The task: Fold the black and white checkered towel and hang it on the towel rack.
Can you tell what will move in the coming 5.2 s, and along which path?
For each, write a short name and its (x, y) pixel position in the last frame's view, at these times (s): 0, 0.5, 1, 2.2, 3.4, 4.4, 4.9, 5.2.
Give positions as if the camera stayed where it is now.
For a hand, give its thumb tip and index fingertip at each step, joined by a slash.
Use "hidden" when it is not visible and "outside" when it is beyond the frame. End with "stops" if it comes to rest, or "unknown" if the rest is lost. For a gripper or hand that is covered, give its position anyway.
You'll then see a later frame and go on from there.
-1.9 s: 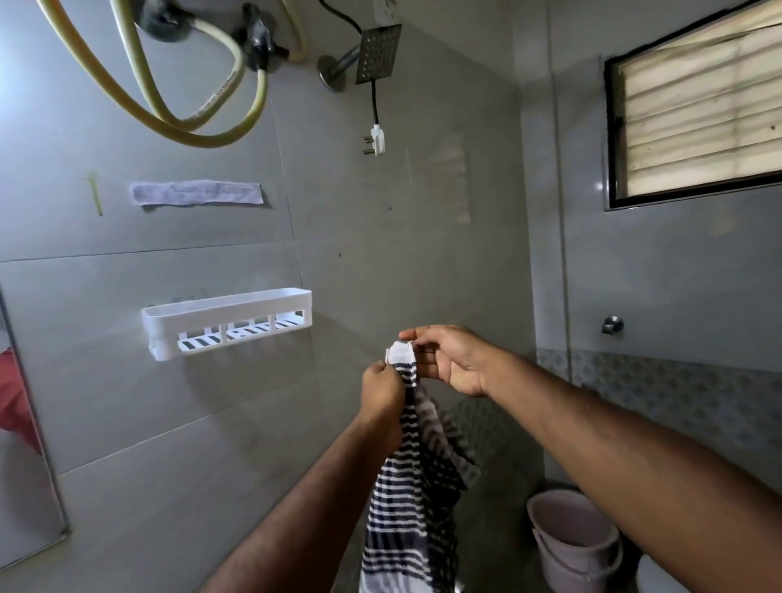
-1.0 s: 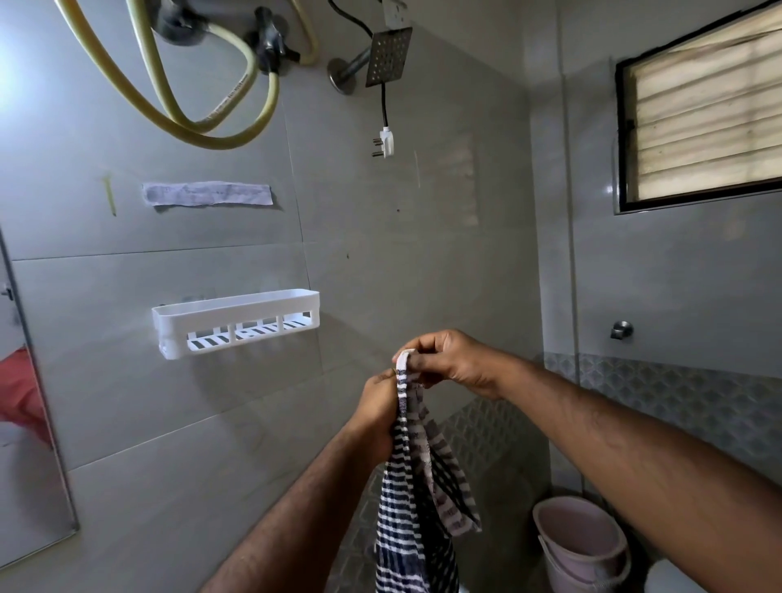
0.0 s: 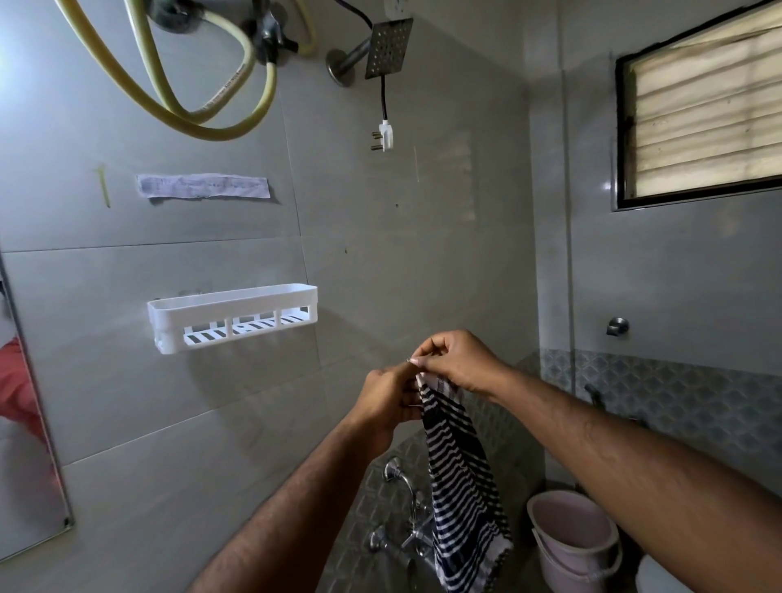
black and white checkered towel: (462, 489) (396, 447) (399, 455) (488, 452) (399, 466) (438, 459) (456, 457) (455, 477)
left hand: (418, 371)/(433, 380) (347, 318)/(353, 331) (295, 340)/(302, 342) (443, 336)/(446, 343) (398, 336)/(409, 331) (359, 353)/(355, 365) (432, 360)/(440, 370) (444, 366)/(445, 378)
right hand: (412, 360)/(415, 362) (444, 439)/(454, 441) (430, 397)/(439, 392) (449, 340)/(447, 323) (410, 412)/(404, 404) (509, 384)/(484, 375) (434, 361)/(444, 372) (437, 374)/(450, 379)

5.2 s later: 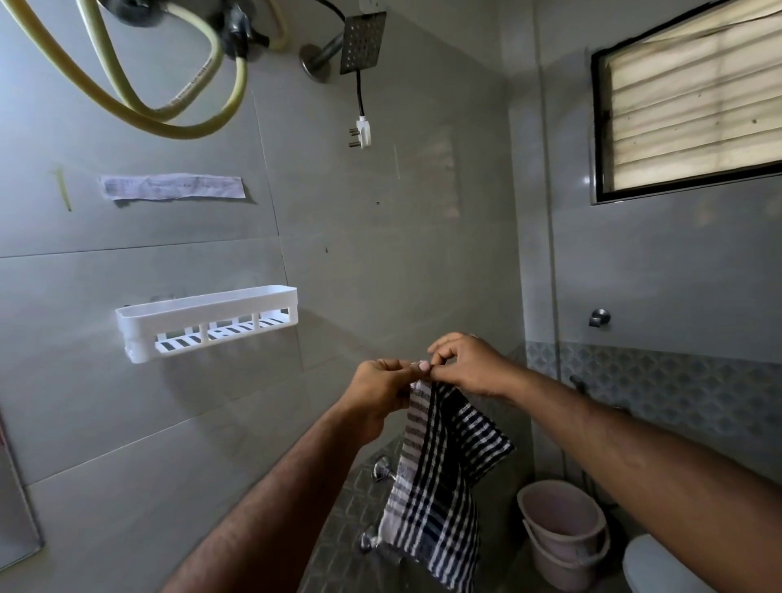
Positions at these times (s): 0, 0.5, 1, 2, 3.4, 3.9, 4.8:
black and white checkered towel: (440, 477) (410, 443) (449, 405) (486, 417) outside hidden hidden
left hand: (427, 365)/(428, 377) (362, 352)/(370, 363) (413, 382)/(431, 402) (452, 376)/(449, 383) outside unknown
right hand: (420, 373)/(433, 377) (453, 380)/(451, 368) (472, 353)/(459, 368) (505, 387)/(521, 395) outside unknown

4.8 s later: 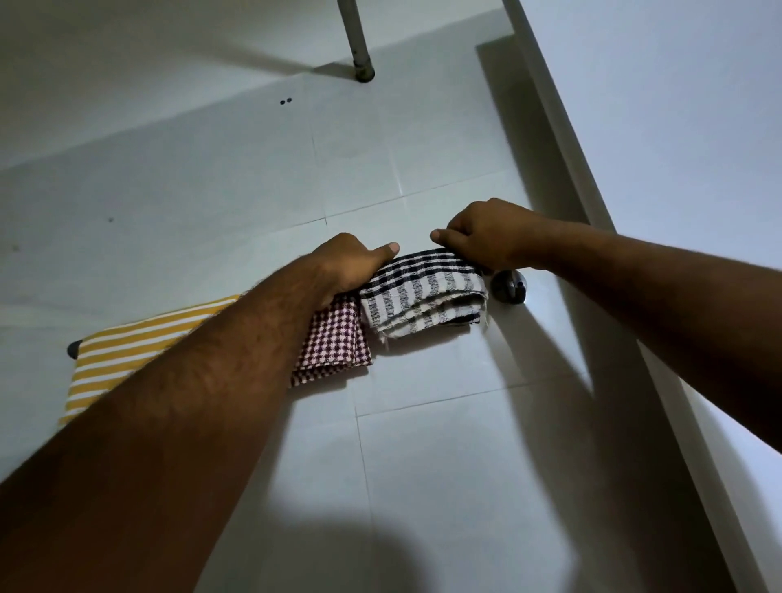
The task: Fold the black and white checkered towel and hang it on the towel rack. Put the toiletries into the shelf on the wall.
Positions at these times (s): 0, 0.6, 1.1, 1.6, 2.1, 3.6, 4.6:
left hand: (398, 240)/(373, 276) (394, 237)/(375, 267) (299, 204)/(294, 234) outside unknown
right hand: (436, 230)/(471, 256) (459, 226)/(468, 242) (360, 176)/(370, 191) outside unknown

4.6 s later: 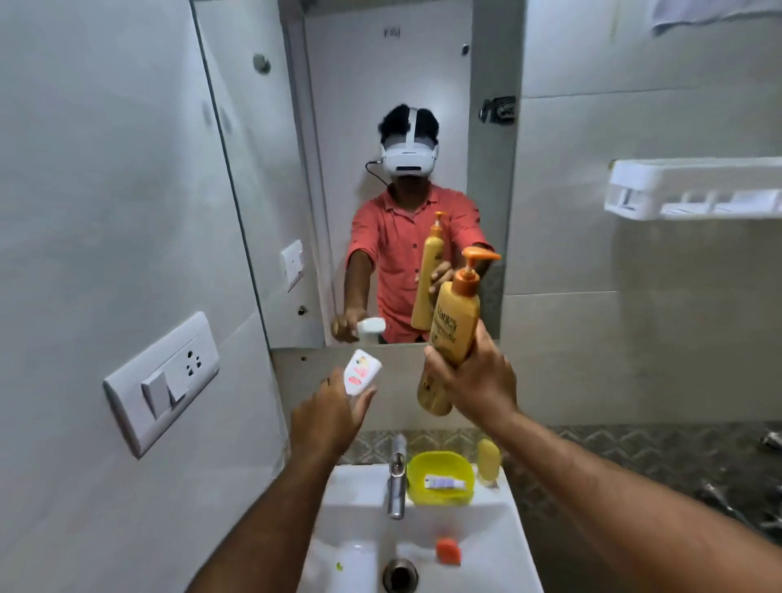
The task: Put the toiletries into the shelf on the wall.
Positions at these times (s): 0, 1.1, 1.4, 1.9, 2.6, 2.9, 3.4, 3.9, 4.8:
tall yellow pump shampoo bottle: (452, 336) outside (680, 103) (685, 113) (730, 91) (736, 79) (686, 115) (690, 118) (704, 113)
small white bottle with red pump: (359, 374) (624, 137) (609, 145) (630, 129) outside outside (764, 107) (729, 177) (718, 177)
left hand: (374, 389)/(344, 378) (669, 149)/(636, 147) (643, 162)/(625, 156) (672, 121)/(632, 141) outside (769, 61)/(725, 100) (726, 130)/(663, 131) (722, 150)/(666, 144) (687, 140)/(612, 126)
right hand: (425, 346)/(455, 328) (750, 15)/outside (650, 110)/(667, 115) (654, 125)/(660, 126) outside outside (764, 65)/(742, 84) (732, 151)/(710, 140) (760, 159)/outside

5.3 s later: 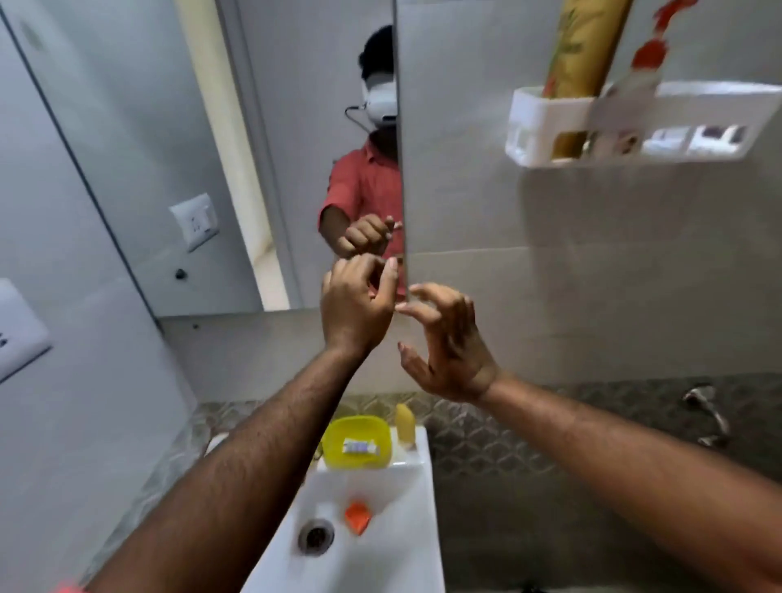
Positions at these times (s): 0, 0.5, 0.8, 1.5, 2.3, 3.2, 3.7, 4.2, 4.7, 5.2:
small yellow oval bottle: (404, 424) (401, 422) (404, 425) (504, 324) (738, 34) (669, 100) stops
small white and purple tube: (359, 447) (365, 443) (372, 446) (456, 343) (738, 184) outside outside (725, 104) (721, 110) (712, 123)
left hand: (389, 260)/(378, 286) (360, 435)/(360, 419) (359, 435)/(356, 429) (458, 339)/(451, 344) (753, 168)/(738, 172) outside outside (764, 174)/(751, 152) (760, 181)/(744, 154) (714, 210)/(710, 210)
right hand: (402, 344)/(403, 302) (396, 413)/(405, 414) (388, 431)/(405, 422) (497, 325)/(511, 319) (743, 42)/(749, 4) outside outside outside/(750, 61) (780, 87)/(767, 48) outside

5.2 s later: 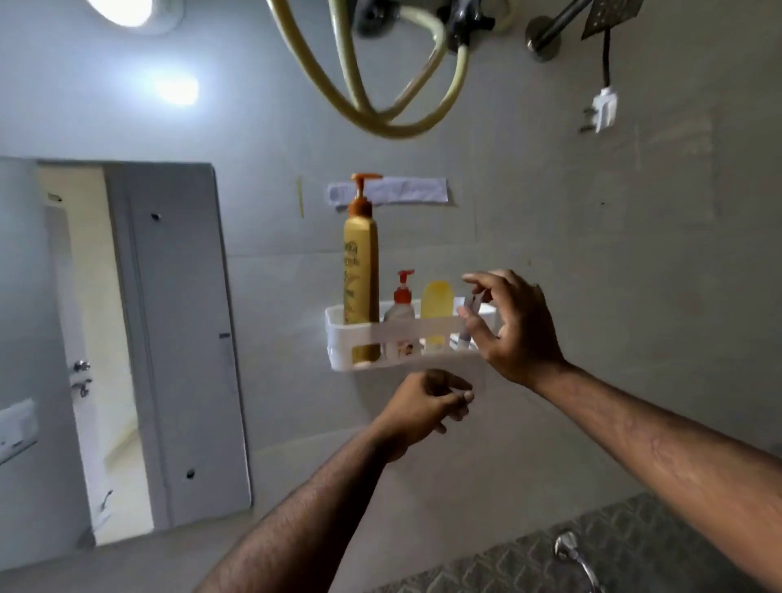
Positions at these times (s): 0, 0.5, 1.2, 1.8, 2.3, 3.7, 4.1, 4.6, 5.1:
left hand: (471, 392)/(471, 390) (263, 575)/(275, 581) outside outside outside outside outside outside unknown
right hand: (465, 308)/(469, 279) (255, 587)/(247, 567) outside outside outside outside outside outside outside

